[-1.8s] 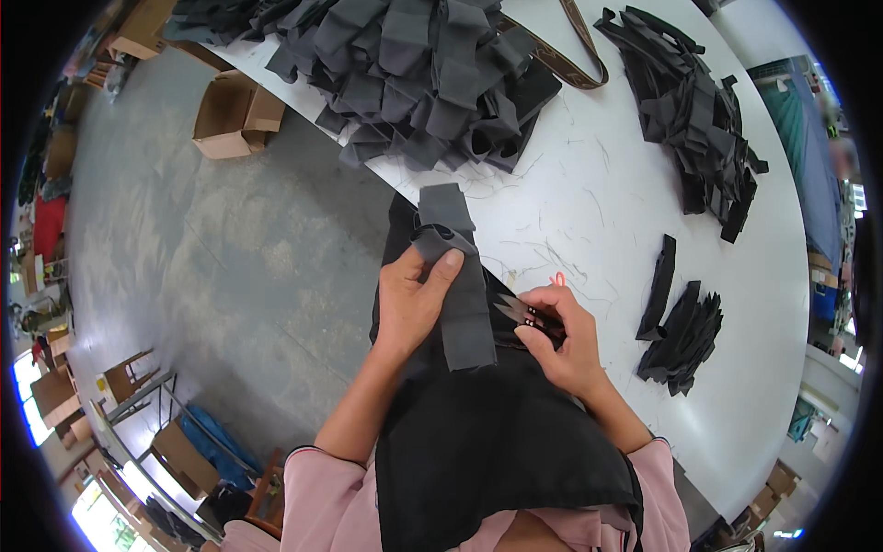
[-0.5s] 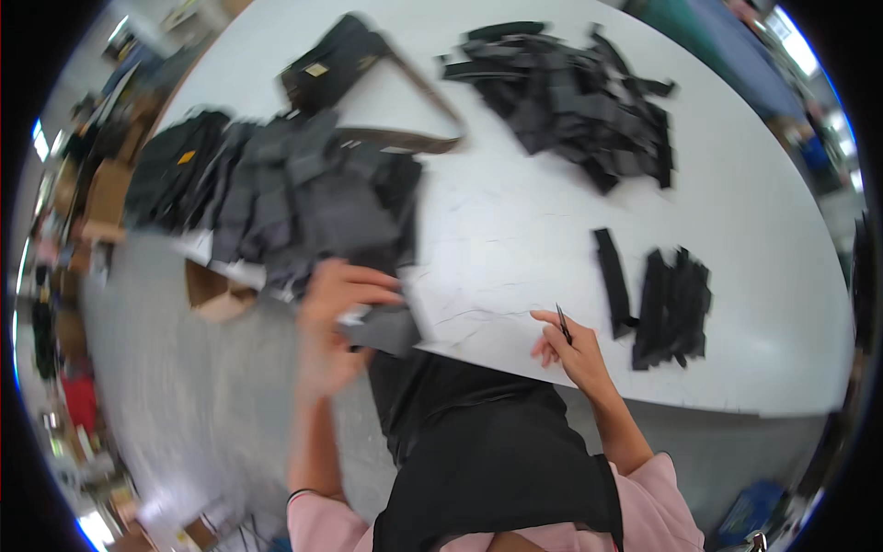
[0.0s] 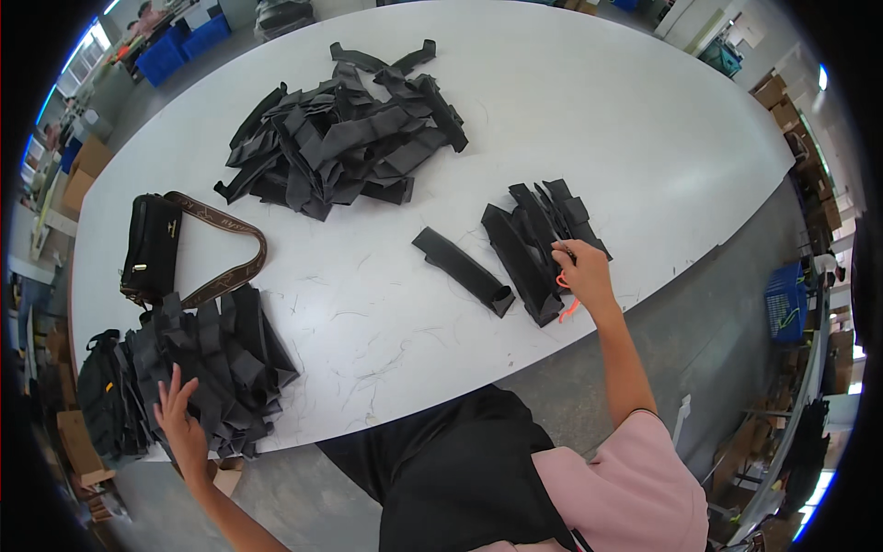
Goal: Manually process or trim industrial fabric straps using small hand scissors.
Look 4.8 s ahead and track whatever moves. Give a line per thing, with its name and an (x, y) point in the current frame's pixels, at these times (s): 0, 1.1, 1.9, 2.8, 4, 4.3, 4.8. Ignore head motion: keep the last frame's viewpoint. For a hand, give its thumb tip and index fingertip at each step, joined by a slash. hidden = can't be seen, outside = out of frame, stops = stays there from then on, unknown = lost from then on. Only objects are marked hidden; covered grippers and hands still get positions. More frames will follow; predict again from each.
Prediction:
small thread snips with orange loop: (566, 250) (430, 287) (371, 355) (377, 381) (355, 428) stops
dark gray looped fabric strap: (519, 262) (403, 297) (342, 368) (363, 419) (352, 461) stops
left hand: (188, 418)/(200, 394) outside/(425, 547) (352, 363)/(324, 335) (347, 423)/(343, 411) (313, 429)/(339, 431) (314, 427)/(346, 433) (316, 429)/(355, 438)
right hand: (554, 253)/(555, 245) (405, 312)/(415, 291) (359, 389)/(354, 361) (381, 396)/(366, 393) (367, 432)/(343, 424) stops

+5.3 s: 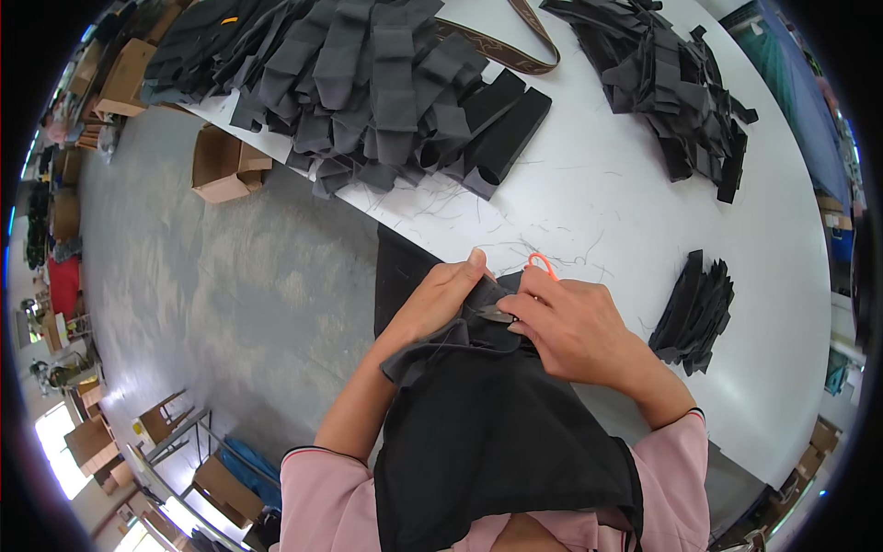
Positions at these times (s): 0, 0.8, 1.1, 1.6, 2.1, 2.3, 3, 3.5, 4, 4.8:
small thread snips with orange loop: (505, 316) (501, 321) (502, 323) (540, 334) (526, 309) (524, 305) (542, 280) (506, 319) (490, 323) (505, 323)
dark gray looped fabric strap: (462, 331) (459, 337) (461, 337) (506, 296) (478, 268) (483, 268) (465, 250) (453, 246) (457, 250) (450, 245)
left hand: (481, 248)/(490, 297) (485, 257)/(490, 308) (487, 258)/(490, 307) (489, 308)/(492, 276) (484, 301)/(465, 259) (485, 304)/(473, 261) (478, 274)/(473, 246) (433, 235)/(477, 228) (436, 239)/(478, 227) (435, 239)/(469, 222)
right hand: (524, 322)/(523, 314) (518, 331)/(519, 318) (518, 330)/(512, 317) (537, 313)/(530, 302) (531, 321)/(532, 296) (532, 319)/(531, 295) (531, 291)/(534, 269) (496, 327)/(503, 307) (493, 329)/(495, 309) (502, 323)/(508, 306)

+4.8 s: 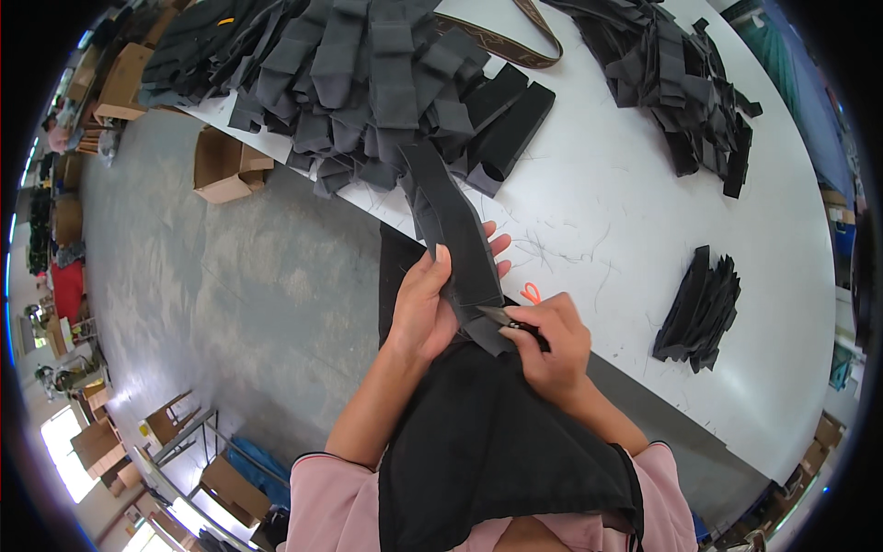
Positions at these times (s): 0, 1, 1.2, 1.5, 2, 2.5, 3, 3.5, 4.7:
small thread snips with orange loop: (512, 323) (528, 305) (525, 295) (534, 303) (497, 299) (470, 321) (468, 324) (485, 310) (535, 278)
dark gray looped fabric strap: (455, 244) (461, 247) (466, 250) (466, 254) (436, 265) (448, 268) (456, 270) (465, 262) (472, 284)
left hand: (440, 239)/(475, 220) (439, 256)/(468, 245) (443, 258)/(471, 247) (445, 263)/(470, 252) (440, 266)/(444, 282) (447, 265)/(463, 288) (457, 271)/(488, 279) (449, 269)/(478, 266) (442, 263)/(470, 250)
right hand: (510, 323)/(516, 306) (524, 308)/(531, 293) (523, 300)/(530, 283) (528, 304)/(536, 289) (487, 309)/(492, 288) (471, 324)/(471, 307) (469, 328)/(468, 311) (471, 311)/(476, 283) (536, 284)/(539, 265)

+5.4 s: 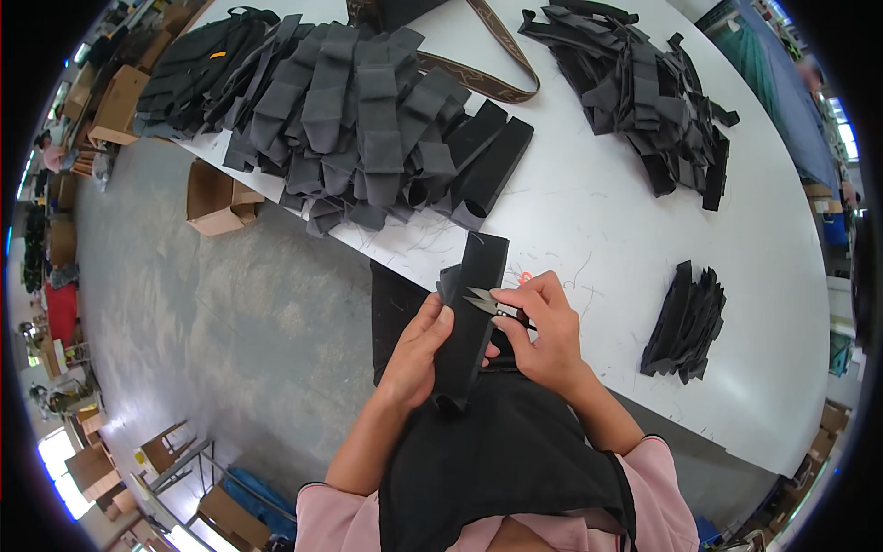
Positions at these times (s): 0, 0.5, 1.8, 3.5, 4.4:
small thread snips with orange loop: (501, 308) (525, 276) (548, 293) (535, 255) (514, 309)
dark gray looped fabric strap: (468, 320) (474, 323) (467, 352) (473, 329) (465, 318)
left hand: (446, 303)/(467, 294) (460, 315)/(480, 300) (483, 324)/(497, 295) (490, 342)/(486, 286) (461, 303)/(484, 309)
right hand: (504, 313)/(502, 291) (507, 290)/(517, 260) (542, 305)/(541, 284) (509, 259)/(518, 270) (516, 313)/(516, 295)

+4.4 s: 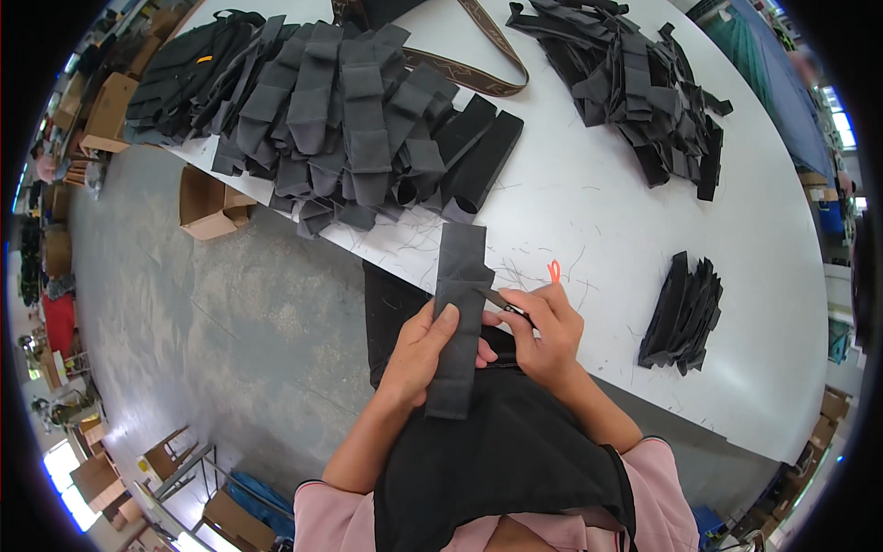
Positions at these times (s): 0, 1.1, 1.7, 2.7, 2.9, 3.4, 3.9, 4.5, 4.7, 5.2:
small thread snips with orange loop: (508, 306) (490, 311) (493, 314) (498, 296) (538, 307) (512, 298) (522, 306) (501, 313) stops
dark gray looped fabric strap: (458, 317) (463, 329) (467, 332) (472, 315) (462, 315) (469, 315) (464, 316) (475, 319) stops
left hand: (453, 302)/(477, 307) (464, 313)/(484, 309) (468, 317)/(488, 314) (470, 324)/(473, 314) (463, 325)/(467, 306) (468, 326)/(471, 300) (466, 330)/(456, 286) (472, 339)/(462, 295) stops
right hand: (510, 310)/(509, 293) (494, 317)/(487, 296) (493, 319)/(489, 301) (488, 309)/(475, 291) (515, 307)/(514, 285) (515, 305)/(517, 289) (517, 307)/(520, 291) (507, 318)/(494, 292) stops

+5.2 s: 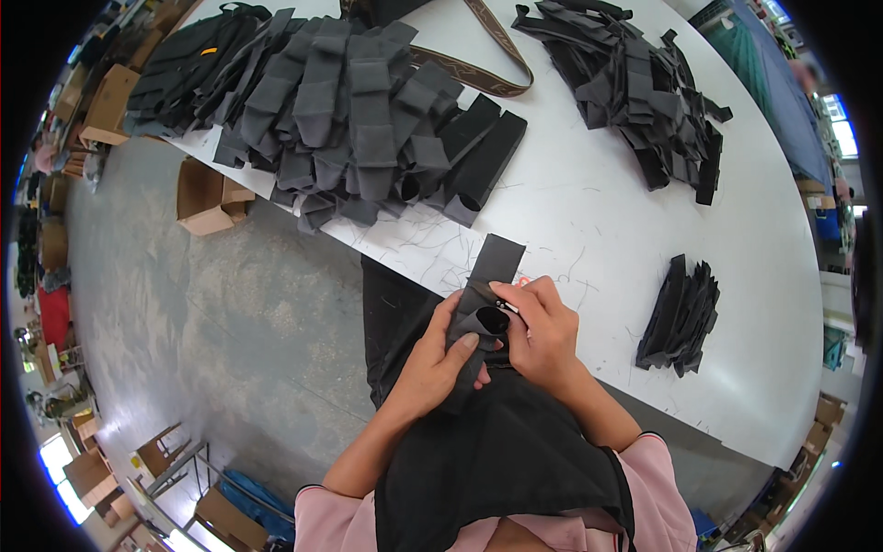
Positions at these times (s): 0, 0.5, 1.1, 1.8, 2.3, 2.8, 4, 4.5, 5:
small thread snips with orange loop: (508, 308) (515, 329) (499, 326) (487, 323) (501, 320) (493, 327) (486, 336) (495, 319) (490, 358)
dark gray looped fabric strap: (480, 320) (446, 292) (451, 300) (446, 299) (448, 299) (452, 305) (471, 323) (467, 313) (413, 282)
left hand: (475, 337)/(468, 294) (443, 300)/(457, 290) (435, 298)/(473, 290) (443, 308)/(456, 288) (447, 307)/(459, 290) (450, 311)/(462, 298) (468, 340)/(474, 334) (465, 328)/(471, 325) (404, 271)/(421, 268)
right hand: (510, 311)/(501, 288) (521, 335)/(514, 314) (498, 333)/(494, 314) (502, 334)/(499, 315) (503, 330)/(500, 311) (506, 334)/(495, 316) (498, 346)/(487, 326) (500, 331)/(489, 312) (496, 365)/(490, 346)

